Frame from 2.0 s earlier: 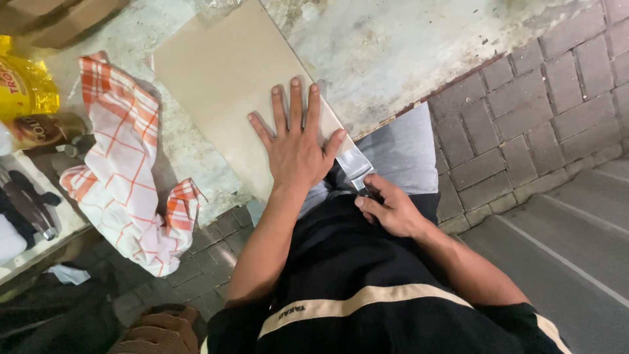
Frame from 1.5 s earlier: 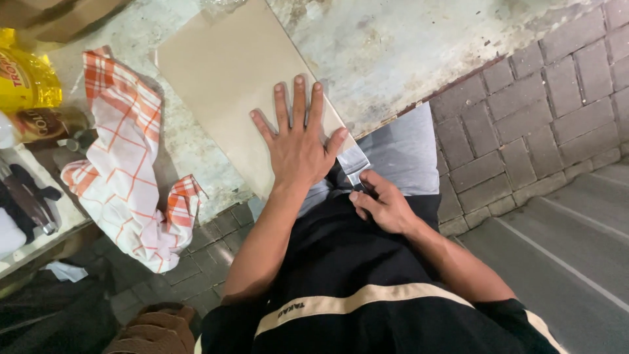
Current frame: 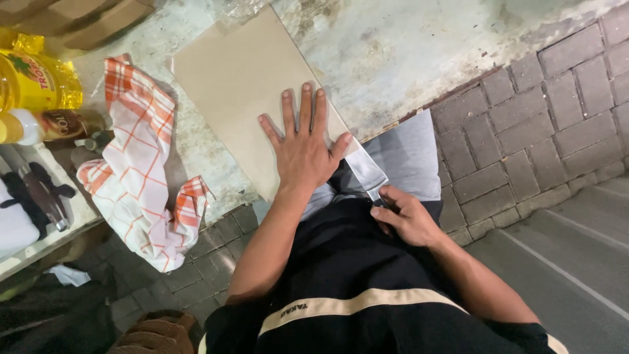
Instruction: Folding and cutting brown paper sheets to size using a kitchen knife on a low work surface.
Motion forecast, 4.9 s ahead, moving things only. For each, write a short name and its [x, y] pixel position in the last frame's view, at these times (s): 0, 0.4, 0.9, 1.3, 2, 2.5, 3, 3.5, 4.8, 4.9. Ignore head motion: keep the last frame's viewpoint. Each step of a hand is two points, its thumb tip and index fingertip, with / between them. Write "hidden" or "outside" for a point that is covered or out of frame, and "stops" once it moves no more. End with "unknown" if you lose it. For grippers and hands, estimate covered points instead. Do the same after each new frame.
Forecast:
black-handled kitchen knife: [368, 175] [360, 163] [355, 155] [360, 162] [369, 177] [359, 158] [362, 158] [368, 164] [370, 166] [366, 159]
brown paper sheet: [259, 102] [261, 103] [261, 104] [266, 106] [275, 111] [274, 104] [275, 109] [275, 109] [284, 129] [284, 129]
left hand: [350, 134]/[321, 92] [351, 135]/[321, 92] [350, 135]/[321, 93] [352, 139]/[322, 94] [355, 156]/[331, 110] [347, 133]/[318, 90] [347, 133]/[318, 90] [348, 134]/[319, 91] [336, 111]/[313, 73] [336, 111]/[313, 73]
right hand: [375, 209]/[374, 205] [369, 200]/[367, 194] [362, 187]/[359, 181] [368, 199]/[365, 192] [373, 217]/[376, 216] [355, 193]/[355, 192] [361, 194]/[360, 193] [372, 203]/[371, 198] [373, 208]/[373, 203] [367, 198]/[366, 195]

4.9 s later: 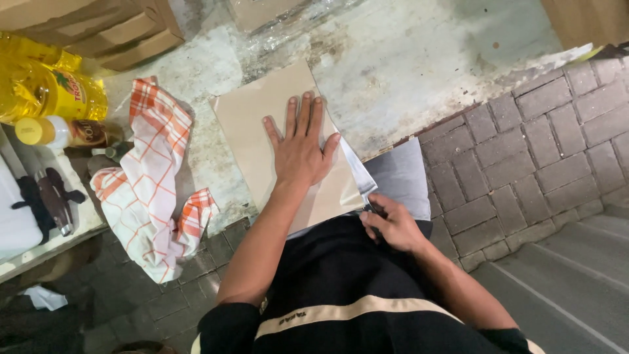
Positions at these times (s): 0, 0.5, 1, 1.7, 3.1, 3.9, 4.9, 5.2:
black-handled kitchen knife: [363, 179] [358, 180] [350, 167] [352, 157] [358, 164] [355, 160] [352, 154] [350, 151]
right hand: [363, 215]/[362, 212] [366, 220]/[364, 216] [354, 202]/[353, 197] [351, 198]/[350, 192] [346, 203]/[345, 198] [342, 200]/[342, 196] [339, 196]/[338, 188] [337, 193]/[335, 185]

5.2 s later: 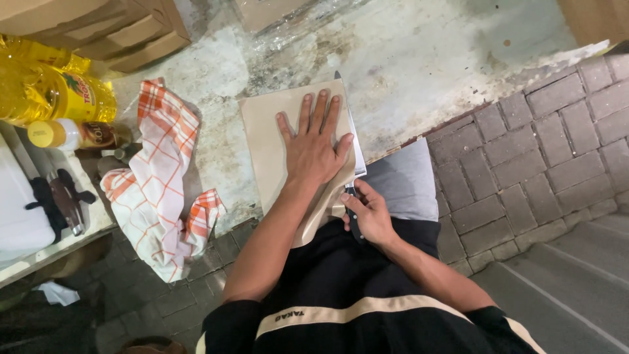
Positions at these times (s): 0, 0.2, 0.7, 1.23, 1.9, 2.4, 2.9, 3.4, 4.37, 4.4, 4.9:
black-handled kitchen knife: [358, 159] [359, 162] [401, 150] [413, 92] [312, 116] stops
brown paper sheet: [300, 159] [302, 160] [304, 163] [306, 171] [308, 158] [312, 175] [249, 176] [272, 162] [281, 125] [284, 120] [318, 124]
brown paper sheet: hidden hidden hidden hidden hidden [376, 168] [350, 9] outside hidden hidden hidden
left hand: [351, 135]/[336, 99] [352, 135]/[338, 99] [352, 135]/[334, 98] [296, 177]/[241, 156] [284, 203]/[256, 184] [273, 204]/[261, 202] [214, 219]/[200, 195] [239, 203]/[224, 180] [243, 158]/[233, 149] [237, 149]/[225, 140] [284, 181]/[286, 164]
right hand: [344, 196]/[341, 187] [346, 200]/[344, 193] [385, 186]/[385, 186] [454, 87]/[462, 54] [349, 112]/[357, 74] [366, 149]/[364, 124] outside outside [356, 95]/[356, 86] [355, 103]/[354, 87] [374, 148]/[367, 148]

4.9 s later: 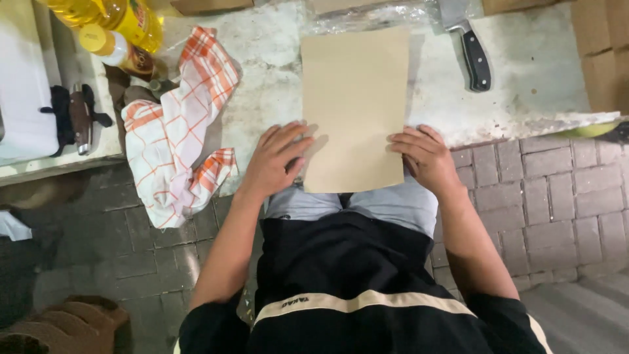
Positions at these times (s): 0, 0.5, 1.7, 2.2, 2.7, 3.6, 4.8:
brown paper sheet: [354, 110] [352, 111] [344, 91] [346, 90] [346, 87] [346, 93] [345, 103]
left hand: [306, 155]/[313, 139] [315, 184]/[320, 167] [306, 132]/[296, 144] [302, 126]/[296, 140] [313, 132]/[298, 139] [307, 138]/[296, 150] [307, 145]/[295, 152]
right hand: [398, 148]/[392, 145] [401, 153]/[394, 148] [387, 131]/[406, 139] [390, 134]/[404, 139] [389, 136]/[403, 141] [387, 137]/[403, 143] [391, 145]/[398, 148]

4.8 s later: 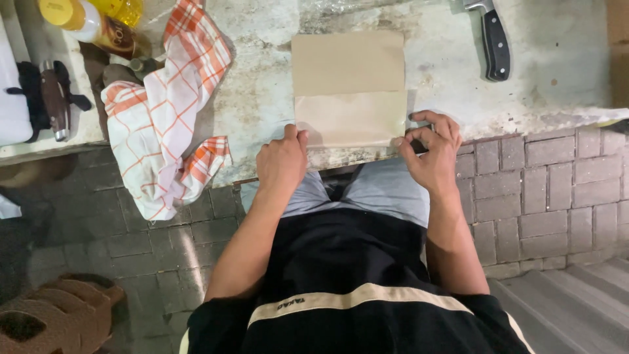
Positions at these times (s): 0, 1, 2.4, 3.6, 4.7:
brown paper sheet: [350, 90] [350, 90] [349, 94] [346, 121] [344, 116]
left hand: [307, 135]/[293, 142] [305, 133]/[295, 141] [319, 149]/[317, 100] [290, 150]/[292, 151] [299, 134]/[295, 124]
right hand: [397, 139]/[405, 142] [381, 145]/[401, 121] [381, 148]/[398, 103] [398, 139]/[403, 131] [394, 131]/[403, 127]

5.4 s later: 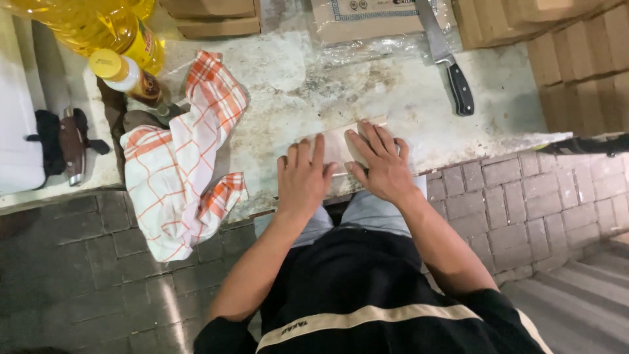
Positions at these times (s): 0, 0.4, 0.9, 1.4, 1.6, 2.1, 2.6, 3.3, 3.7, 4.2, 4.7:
black-handled kitchen knife: [438, 47] [438, 47] [438, 47] [438, 47] [438, 47] [438, 47] [438, 47] [447, 54] [466, 139] [434, 230] [423, 224]
brown paper sheet: [339, 148] [349, 152] [356, 150] [340, 153] [347, 153] [371, 142] [379, 144] [331, 142] [329, 158] [346, 136] [351, 136]
left hand: [337, 163]/[322, 135] [348, 173]/[336, 135] [332, 187]/[315, 138] [324, 177]/[316, 140] [322, 183]/[314, 140] [350, 167]/[338, 129] [357, 175]/[353, 135] [317, 204]/[331, 176] [325, 204]/[325, 200] [375, 167]/[362, 165] [373, 180]/[362, 174]
right hand: [349, 165]/[350, 132] [356, 172]/[357, 131] [399, 160]/[386, 121] [342, 179]/[328, 136] [369, 173]/[352, 131] [403, 157]/[384, 116] [417, 166]/[407, 119] [465, 100]/[474, 86] [459, 205]/[444, 175] [440, 270]/[436, 261] [432, 260]/[428, 246]

